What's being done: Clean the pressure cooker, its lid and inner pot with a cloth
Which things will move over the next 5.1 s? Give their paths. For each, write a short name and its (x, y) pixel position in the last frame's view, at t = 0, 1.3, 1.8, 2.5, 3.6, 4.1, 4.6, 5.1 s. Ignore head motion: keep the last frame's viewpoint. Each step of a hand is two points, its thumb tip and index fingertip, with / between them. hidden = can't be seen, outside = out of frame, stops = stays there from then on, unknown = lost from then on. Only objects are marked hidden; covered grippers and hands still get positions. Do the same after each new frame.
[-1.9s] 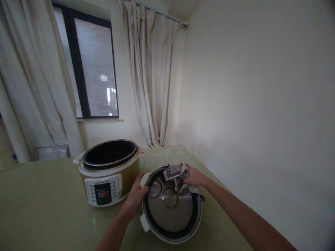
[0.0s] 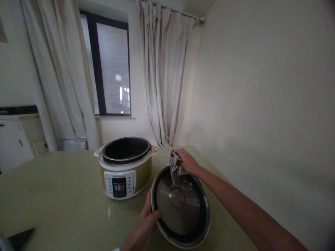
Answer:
white pressure cooker lid: (181, 206) (178, 198) (175, 194) (173, 188) (175, 195) (171, 191) (172, 195) (173, 197)
gray patterned cloth: (176, 166) (164, 188) (168, 175) (163, 186) (164, 204) (184, 211) (170, 215) (169, 178)
left hand: (162, 210)/(154, 184) (161, 207)/(151, 188) (160, 202)/(151, 184) (160, 199)/(147, 185) (149, 191)/(149, 183) (146, 191)/(147, 185) (144, 192)/(147, 187) (147, 194)/(146, 187)
right hand: (179, 161)/(172, 153) (154, 190)/(149, 177) (167, 171)/(161, 162) (153, 178)/(150, 177) (158, 196)/(152, 190) (184, 220)/(175, 213) (165, 219)/(159, 210) (168, 168)/(163, 169)

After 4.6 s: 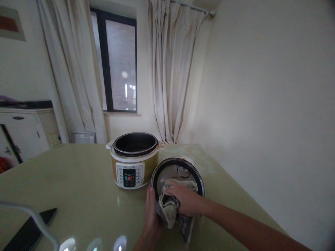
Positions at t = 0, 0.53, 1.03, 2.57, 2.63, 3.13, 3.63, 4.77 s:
gray patterned cloth: (176, 208) (175, 173) (180, 204) (179, 198) (180, 196) (166, 194) (194, 178) (205, 185)
left hand: (152, 185)/(154, 181) (155, 187)/(153, 181) (151, 189)/(152, 182) (151, 187)/(151, 181) (151, 187)/(151, 181) (149, 187)/(150, 181) (156, 184)/(152, 177) (157, 184)/(153, 173)
right hand: (172, 211)/(166, 202) (174, 164)/(169, 164) (183, 212)/(180, 204) (182, 207)/(171, 196) (184, 201)/(173, 192) (162, 194)/(158, 187) (202, 180)/(193, 173) (201, 170)/(199, 164)

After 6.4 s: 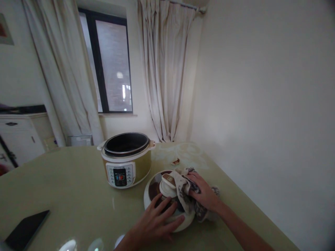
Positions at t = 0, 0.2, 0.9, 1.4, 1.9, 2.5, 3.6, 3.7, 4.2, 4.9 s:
gray patterned cloth: (192, 193) (191, 194) (158, 177) (179, 171) (188, 194) (193, 195) (180, 213) (178, 212) (201, 193) (170, 177)
left hand: (174, 236)/(182, 217) (169, 218)/(176, 210) (160, 213)/(148, 187) (160, 213)/(148, 186) (176, 195)/(181, 180) (177, 191)/(179, 180) (180, 188)/(178, 181) (178, 190)/(178, 182) (177, 182)/(176, 173) (159, 182)/(153, 166)
right hand: (187, 191)/(185, 177) (187, 193)/(184, 179) (151, 182)/(149, 180) (182, 166)/(178, 160) (185, 190)/(184, 179) (191, 193)/(190, 185) (145, 200)/(141, 188) (146, 208)/(142, 198) (195, 178)/(193, 170) (161, 173)/(154, 165)

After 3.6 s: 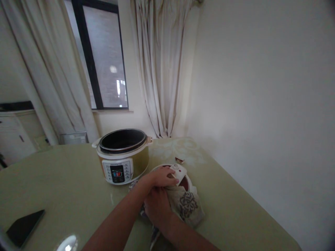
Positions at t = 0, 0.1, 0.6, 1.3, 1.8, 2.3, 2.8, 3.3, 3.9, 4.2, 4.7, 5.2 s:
white pressure cooker lid: (172, 191) (172, 191) (168, 187) (169, 188) (168, 189) (171, 190) (170, 190) (166, 188) (173, 195) (176, 197) (171, 190) (165, 189)
gray patterned cloth: (178, 205) (176, 204) (198, 186) (168, 172) (177, 167) (155, 191) (152, 195) (169, 198) (149, 186) (155, 182) (166, 207) (198, 178)
left hand: (178, 182)/(176, 176) (176, 183)/(176, 176) (175, 176)/(174, 168) (157, 177)/(151, 161) (163, 160)/(162, 162) (154, 187)/(154, 171) (158, 192)/(159, 185) (194, 200)/(196, 189) (152, 173)/(152, 171) (159, 173)/(160, 171) (185, 222)/(190, 209) (203, 192)/(207, 168)
right hand: (143, 195)/(140, 184) (145, 202)/(140, 193) (193, 172)/(191, 164) (159, 169)/(152, 160) (162, 176)/(162, 167) (162, 180)/(161, 165) (160, 174)/(160, 164) (159, 172)/(160, 164) (163, 181)/(163, 173) (166, 185)/(167, 177) (162, 178)/(165, 171) unknown

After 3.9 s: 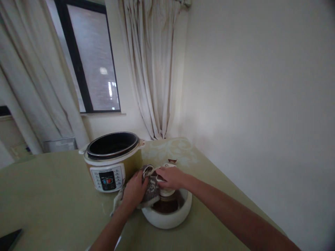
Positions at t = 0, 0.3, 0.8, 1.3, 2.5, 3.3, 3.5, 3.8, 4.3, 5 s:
white pressure cooker lid: (167, 197) (170, 199) (165, 192) (158, 193) (159, 192) (160, 192) (160, 192) (160, 190) (161, 194) (161, 193)
gray patterned cloth: (142, 190) (148, 186) (160, 211) (190, 178) (173, 168) (149, 169) (148, 170) (145, 178) (159, 166) (165, 163)
left hand: (145, 177)/(145, 174) (153, 175)/(153, 173) (180, 224)/(185, 210) (196, 192)/(198, 168) (164, 183)/(164, 170) (165, 180)/(166, 175) (165, 180)/(167, 173) (169, 178)/(174, 167) (167, 179)/(167, 176) (165, 181)/(162, 175)

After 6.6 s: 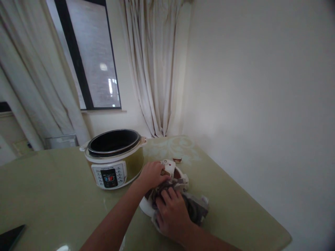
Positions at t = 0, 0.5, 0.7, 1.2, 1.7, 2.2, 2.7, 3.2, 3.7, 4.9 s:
gray patterned cloth: (181, 205) (169, 207) (169, 208) (169, 164) (145, 173) (155, 168) (153, 167) (174, 171) (172, 166) hidden
left hand: (168, 177)/(163, 173) (167, 177)/(162, 174) (168, 177)/(162, 173) (165, 183)/(167, 172) (166, 185)/(167, 176) (163, 186)/(167, 175) (160, 184)/(167, 172) (162, 179)/(164, 172) (161, 179)/(163, 173) (159, 171)/(163, 171)
right hand: (154, 216)/(155, 204) (140, 221)/(141, 214) (165, 215)/(162, 208) (170, 158)/(165, 156) (145, 176)/(139, 183) (157, 164)/(150, 166) (157, 163)/(150, 166) (174, 174)/(170, 171) (175, 165)/(170, 159) unknown

